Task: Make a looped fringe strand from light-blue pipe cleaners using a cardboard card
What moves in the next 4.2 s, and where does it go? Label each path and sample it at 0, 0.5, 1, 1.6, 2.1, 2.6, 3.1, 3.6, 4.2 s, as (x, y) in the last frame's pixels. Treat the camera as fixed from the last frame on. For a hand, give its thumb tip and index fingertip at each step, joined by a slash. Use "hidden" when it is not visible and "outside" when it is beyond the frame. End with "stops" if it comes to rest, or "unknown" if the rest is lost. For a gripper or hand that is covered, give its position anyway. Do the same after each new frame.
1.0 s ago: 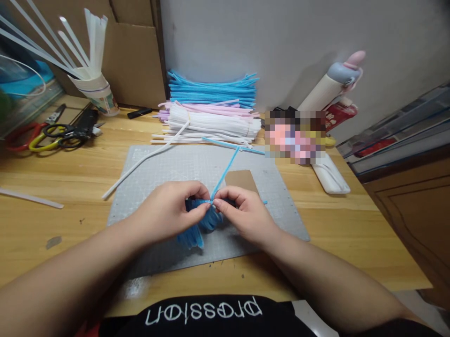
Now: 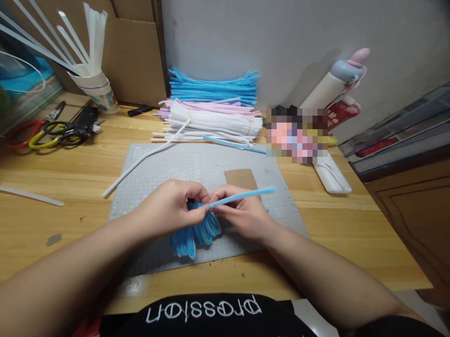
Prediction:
light-blue looped pipe cleaner fringe strand: (196, 229) (193, 238) (193, 244) (192, 249) (193, 217) (201, 191) (204, 194) stops
left hand: (205, 209)/(207, 210) (203, 218)/(207, 218) (203, 223)/(207, 224) (207, 221)/(208, 221) (203, 190)/(197, 189) (194, 169)/(188, 173) (209, 181)/(207, 176) (212, 185)/(209, 175) (209, 180)/(208, 180)
right hand: (209, 207)/(212, 208) (208, 215)/(213, 218) (213, 224)/(220, 226) (212, 222)/(215, 225) (218, 202)/(213, 186) (209, 199)/(214, 173) (213, 192)/(215, 174) (220, 185)/(217, 174) (221, 182)/(218, 179)

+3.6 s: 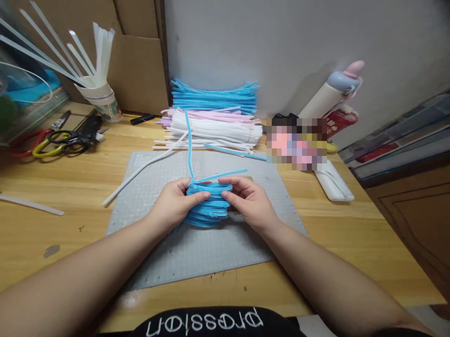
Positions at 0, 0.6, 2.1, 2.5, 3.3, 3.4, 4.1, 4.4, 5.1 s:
left hand: (213, 194)/(211, 184) (211, 189)/(210, 188) (211, 192)/(209, 188) (206, 188)/(202, 189) (204, 186)/(202, 190) (205, 186)/(201, 190) (206, 188)/(203, 191) stops
right hand: (222, 194)/(218, 183) (222, 191)/(219, 188) (220, 193)/(213, 189) (220, 194)/(218, 183) (222, 192)/(216, 187) (221, 194)/(216, 189) (221, 193)/(217, 185) (220, 193)/(217, 184) (219, 194)/(217, 194)

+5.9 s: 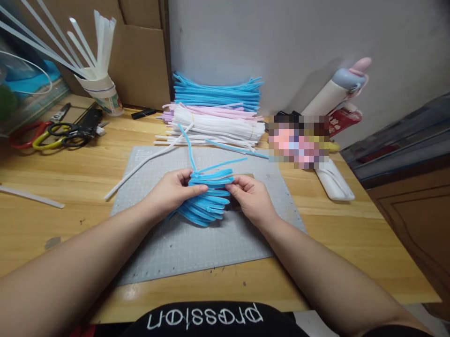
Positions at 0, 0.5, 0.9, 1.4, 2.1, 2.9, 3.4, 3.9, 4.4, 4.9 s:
light-blue looped pipe cleaner fringe strand: (206, 200) (204, 197) (203, 197) (207, 198) (207, 200) (206, 202) (207, 197) (207, 195) (205, 195) (207, 219)
left hand: (211, 188)/(207, 183) (208, 183)/(205, 180) (207, 183)/(203, 180) (209, 184)/(206, 182) (207, 182)/(203, 177) (208, 182)/(203, 177) (207, 179)/(200, 173) (205, 177)/(200, 172) (203, 176)/(196, 170) (215, 201)/(217, 195)
right hand: (224, 185)/(220, 184) (220, 189)/(218, 191) (216, 191)/(216, 197) (219, 191)/(217, 189) (220, 194)/(212, 185) (226, 198)/(216, 195) (220, 193)/(217, 199) (222, 192)/(218, 195) (219, 188)/(221, 204) (200, 244)/(201, 234)

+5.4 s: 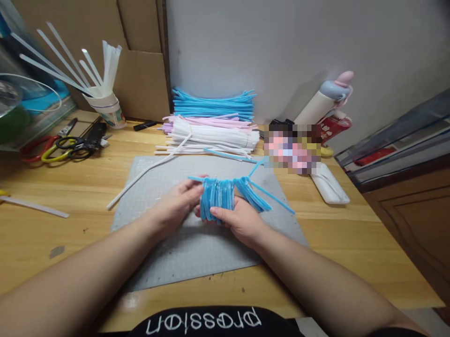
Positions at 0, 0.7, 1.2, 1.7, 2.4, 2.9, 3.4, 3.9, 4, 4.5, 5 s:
light-blue looped pipe cleaner fringe strand: (221, 197) (198, 198) (204, 206) (209, 209) (212, 217) (199, 262) (200, 261) (196, 214) (198, 211) (201, 209) (195, 211)
left hand: (205, 183)/(210, 178) (197, 178)/(198, 175) (205, 186)/(206, 184) (216, 203)/(220, 200) (179, 166)/(211, 170) (217, 236)/(215, 238) (221, 239)/(216, 238) (200, 187)/(194, 190) (201, 184)/(192, 187) (207, 193)/(201, 196) (203, 195)/(201, 198)
right hand: (210, 209)/(202, 204) (215, 210)/(206, 186) (210, 205)/(200, 199) (203, 218)/(197, 208) (202, 223)/(203, 222) (194, 270)/(193, 258) (194, 268)/(184, 239) (206, 217)/(200, 206) (211, 206)/(205, 199) (230, 186)/(218, 194) (219, 203)/(214, 203)

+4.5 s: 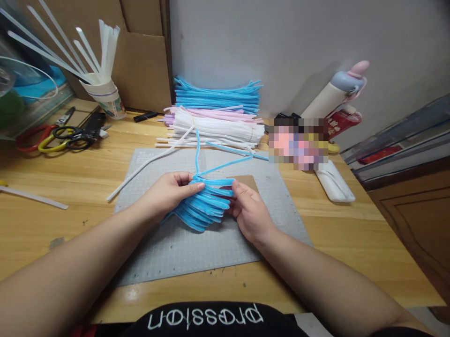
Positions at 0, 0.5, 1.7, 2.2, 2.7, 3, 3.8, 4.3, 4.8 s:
light-blue looped pipe cleaner fringe strand: (202, 203) (197, 205) (194, 206) (198, 219) (195, 224) (189, 249) (210, 218) (213, 201) (215, 205)
left hand: (209, 187)/(203, 190) (205, 189)/(203, 192) (201, 190)/(200, 194) (208, 203)/(203, 202) (205, 203)/(200, 208) (204, 229)/(201, 231) (205, 193)/(201, 172) (216, 203)/(213, 204) (218, 214)/(215, 215)
right hand: (234, 180)/(220, 188) (221, 197)/(216, 198) (217, 198)/(212, 194) (219, 201)/(211, 204) (229, 202)/(220, 191) (211, 218)/(210, 217) (213, 200)/(210, 199) (223, 187)/(222, 182) (220, 192)/(219, 185)

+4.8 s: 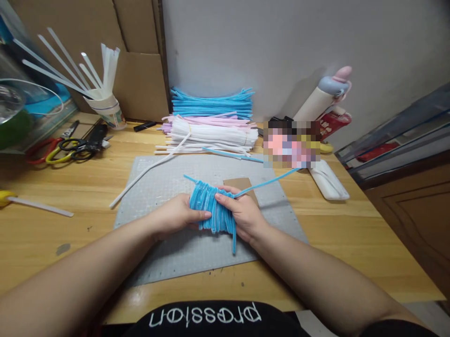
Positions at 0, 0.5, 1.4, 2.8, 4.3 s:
light-blue looped pipe cleaner fringe strand: (212, 207) (215, 208) (211, 211) (200, 229) (181, 233)
left hand: (215, 215)/(212, 217) (221, 227)/(216, 224) (215, 227)/(209, 228) (201, 208)/(202, 206) (195, 208)/(195, 210)
right hand: (215, 194)/(215, 188) (216, 196)/(218, 188) (213, 196)/(212, 190) (199, 218)/(199, 219) (202, 222)/(203, 227)

